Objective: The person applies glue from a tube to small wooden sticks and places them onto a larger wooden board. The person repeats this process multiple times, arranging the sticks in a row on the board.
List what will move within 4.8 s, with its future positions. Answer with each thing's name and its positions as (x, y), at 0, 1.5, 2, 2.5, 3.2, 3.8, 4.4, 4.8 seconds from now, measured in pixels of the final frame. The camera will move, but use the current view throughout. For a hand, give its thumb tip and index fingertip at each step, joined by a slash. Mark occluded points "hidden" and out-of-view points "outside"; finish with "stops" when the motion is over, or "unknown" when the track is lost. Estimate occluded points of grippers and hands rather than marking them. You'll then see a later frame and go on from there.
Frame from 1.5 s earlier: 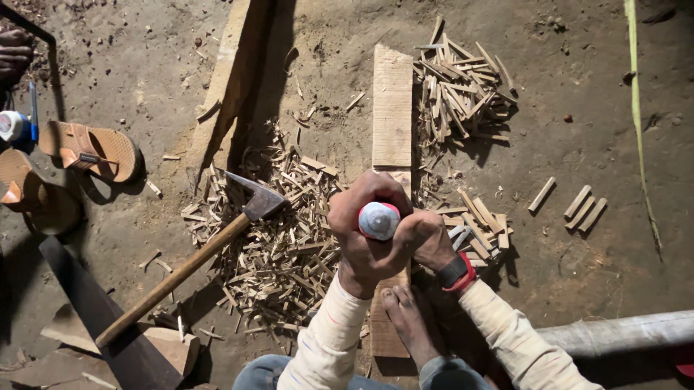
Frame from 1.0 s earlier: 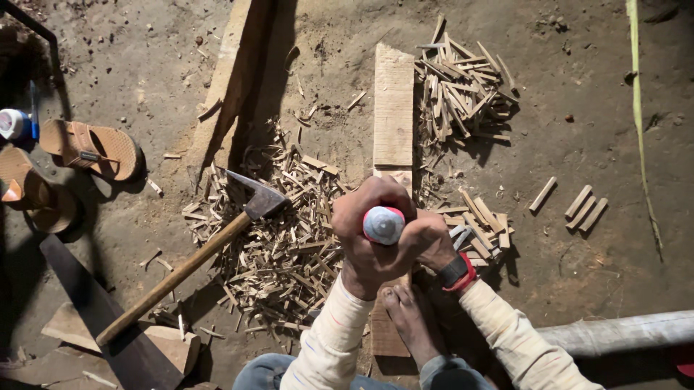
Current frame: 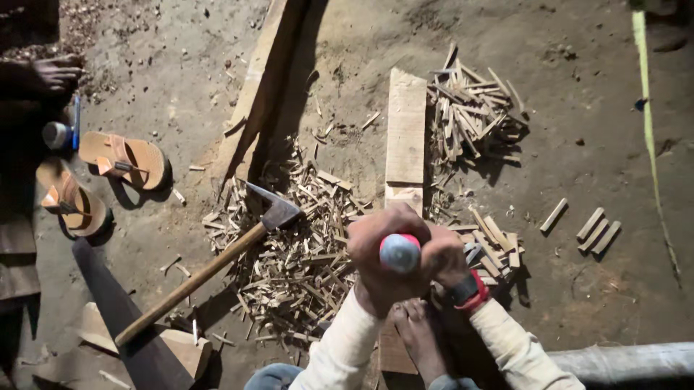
chisel with red and blue handle: (399, 252) (346, 232) (337, 225) (358, 206) (363, 201) (392, 208) (412, 212) (404, 227)
left hand: (454, 235)/(421, 237) (375, 217)/(353, 214) (377, 210)/(342, 202) (401, 187)/(363, 181) (406, 184)/(368, 176) (443, 191)/(401, 181) (459, 207)/(419, 188) (434, 221)/(408, 212)
right hand: (413, 247)/(410, 242) (399, 235)/(404, 220) (402, 234)/(401, 222) (406, 242)/(403, 225) (406, 245)/(404, 230) (408, 251)/(412, 242) (409, 244)/(412, 235) (416, 228)/(417, 222)

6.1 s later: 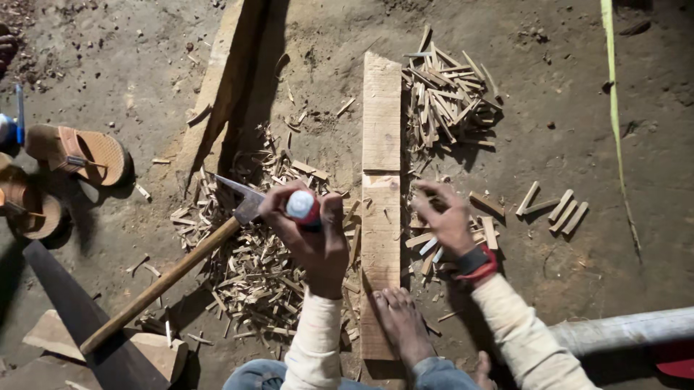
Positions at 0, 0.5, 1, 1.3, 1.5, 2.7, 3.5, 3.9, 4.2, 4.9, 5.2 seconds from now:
chisel with red and blue handle: (304, 207) (305, 217) (356, 217) (362, 215) (364, 216) (395, 272) (327, 242) (332, 255) (329, 254) (327, 256) (338, 252)
small pale wooden stick: (423, 195) (383, 217) hidden hidden hidden hidden (372, 225) (437, 209) (480, 198) (532, 188) (562, 182)
left hand: (332, 195)/(298, 191) (336, 191)/(318, 190) (395, 205)/(381, 194) (403, 202)/(384, 192) (408, 203)/(386, 194) (447, 269)/(420, 243) (355, 229)/(337, 224) (350, 246)/(324, 240) (343, 249)/(319, 242) (345, 250)/(318, 243) (361, 243)/(331, 236)
right hand: (416, 199)/(416, 182) (383, 222)/(382, 206) (386, 233)/(390, 223) (389, 234)/(391, 224) (389, 235)/(392, 230) (398, 248)/(408, 236) (379, 237)/(375, 216) (422, 212)/(426, 180) (456, 213)/(469, 180) (526, 202)/(546, 175) (471, 204)/(476, 190)

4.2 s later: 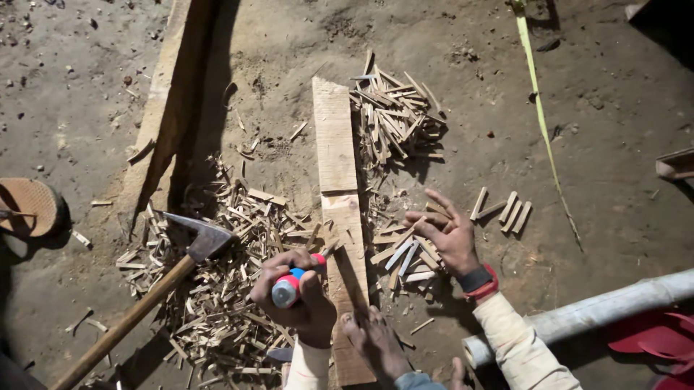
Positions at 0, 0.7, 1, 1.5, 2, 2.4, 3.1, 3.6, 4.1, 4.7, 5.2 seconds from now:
chisel with red and blue handle: (295, 283) (293, 285) (304, 279) (247, 273) (265, 266) (290, 268) (328, 246) (331, 243) (333, 245) (339, 252) (363, 276)
small pale wooden stick: (436, 209) (481, 196) (505, 189) stops
brown wooden stick: (441, 215) (441, 215) (436, 207) (378, 217) (358, 239) (350, 244) hidden hidden hidden hidden hidden
left hand: (309, 275)/(283, 271) (310, 277)/(282, 272) (327, 267)/(295, 263) (248, 259)/(215, 262) (276, 242)/(247, 243) (329, 275)/(298, 232) (376, 244)/(343, 215) (383, 242)/(345, 212) (382, 245)/(348, 213) (395, 255)/(351, 219) (423, 273)/(377, 245)
right hand: (419, 224)/(427, 191) (481, 207)/(495, 180) (432, 213)/(434, 199) (370, 226)/(373, 208) (357, 245)/(355, 230) (349, 250)/(350, 236) (350, 256)/(358, 248) (352, 255)/(358, 246) (357, 256)/(358, 249) (357, 251)/(348, 237) (361, 270)/(355, 257)

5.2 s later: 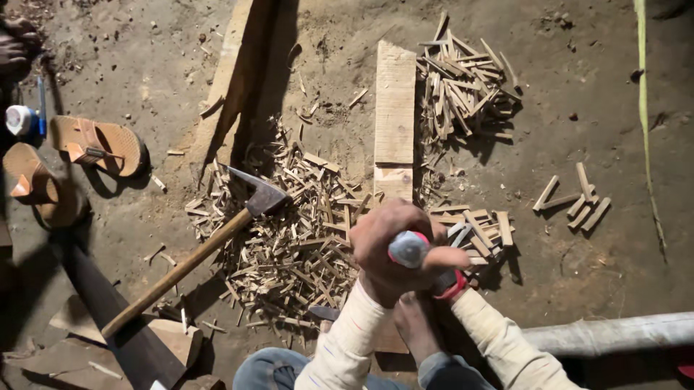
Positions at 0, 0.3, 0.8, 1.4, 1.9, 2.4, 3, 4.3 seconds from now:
chisel with red and blue handle: (409, 249) (402, 244) (323, 244) (335, 249) (377, 239) (383, 238) (382, 253) (338, 234)
brown wooden stick: hidden hidden (397, 224) (393, 224) hidden hidden hidden (471, 203)
left hand: (472, 256)/(427, 222) (447, 256)/(410, 215) (343, 227)/(320, 223) (356, 248)/(343, 214) (422, 240)/(397, 204) (431, 238)/(400, 209) (435, 262)/(399, 223) (364, 220)/(333, 216)
right hand: (403, 246)/(398, 232) (407, 242)/(404, 228) (390, 234)/(396, 213) (391, 232)/(392, 216) (383, 243)/(383, 218) (384, 239)/(383, 218) (395, 238)/(390, 226) (459, 198)/(463, 190)

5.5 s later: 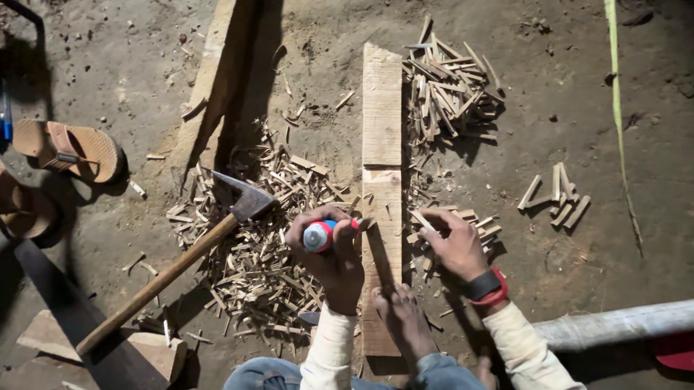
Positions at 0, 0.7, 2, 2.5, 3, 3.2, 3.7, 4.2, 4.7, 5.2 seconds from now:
chisel with red and blue handle: (322, 235) (389, 196) (378, 210) hidden hidden hidden (359, 230) (364, 229) (384, 223) (386, 230)
small pale wooden stick: (423, 221) (415, 221) (402, 217) hidden hidden hidden (388, 216) hidden hidden hidden
left hand: (348, 223)/(317, 215) (397, 200)/(399, 173) (392, 218)/(395, 191) (389, 208)/(401, 212) (381, 220)/(396, 221) (396, 202)/(395, 198) (383, 224)/(362, 209) (410, 254)/(379, 196) (434, 249)/(398, 208) (448, 251)/(402, 220)
right hand: (424, 229)/(425, 210) (410, 221)/(410, 208) (397, 217)/(397, 207) (395, 230)/(397, 219) (396, 233)/(394, 215) (386, 227)/(386, 210) (380, 218)/(385, 201) (383, 227)/(386, 204) (381, 234)/(390, 225) (378, 230)/(385, 220)

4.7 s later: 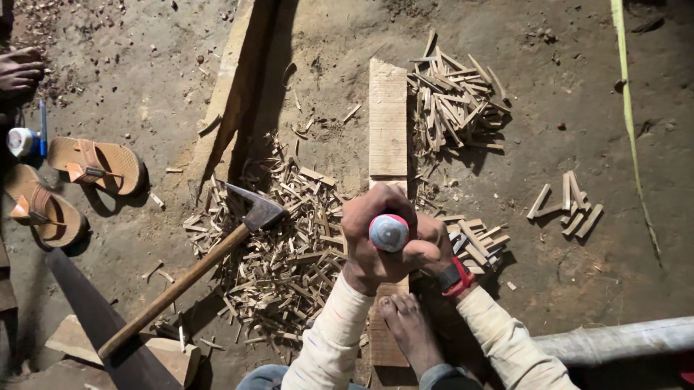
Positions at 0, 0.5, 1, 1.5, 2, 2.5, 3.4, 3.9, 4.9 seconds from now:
chisel with red and blue handle: (388, 232) (390, 239) (408, 286) (372, 235) (351, 224) (386, 201) (401, 196) (413, 202) (363, 240)
small pale wooden stick: hidden hidden hidden hidden (413, 218) hidden hidden hidden (546, 207)
left hand: (436, 258)/(403, 217) (450, 259)/(406, 229) (434, 247)/(413, 250) (404, 221)/(386, 215) (381, 216)/(360, 204) (426, 207)/(393, 179) (441, 204)/(409, 174) (437, 214)/(413, 188) (393, 243)/(370, 224)
right hand: (389, 243)/(399, 234) (387, 239)/(393, 229) (391, 251)/(394, 239) (400, 231)/(400, 223) (415, 224)/(409, 205) (419, 229)/(416, 210) (411, 236)/(410, 222) (403, 233)/(402, 222) (531, 205)/(539, 193)

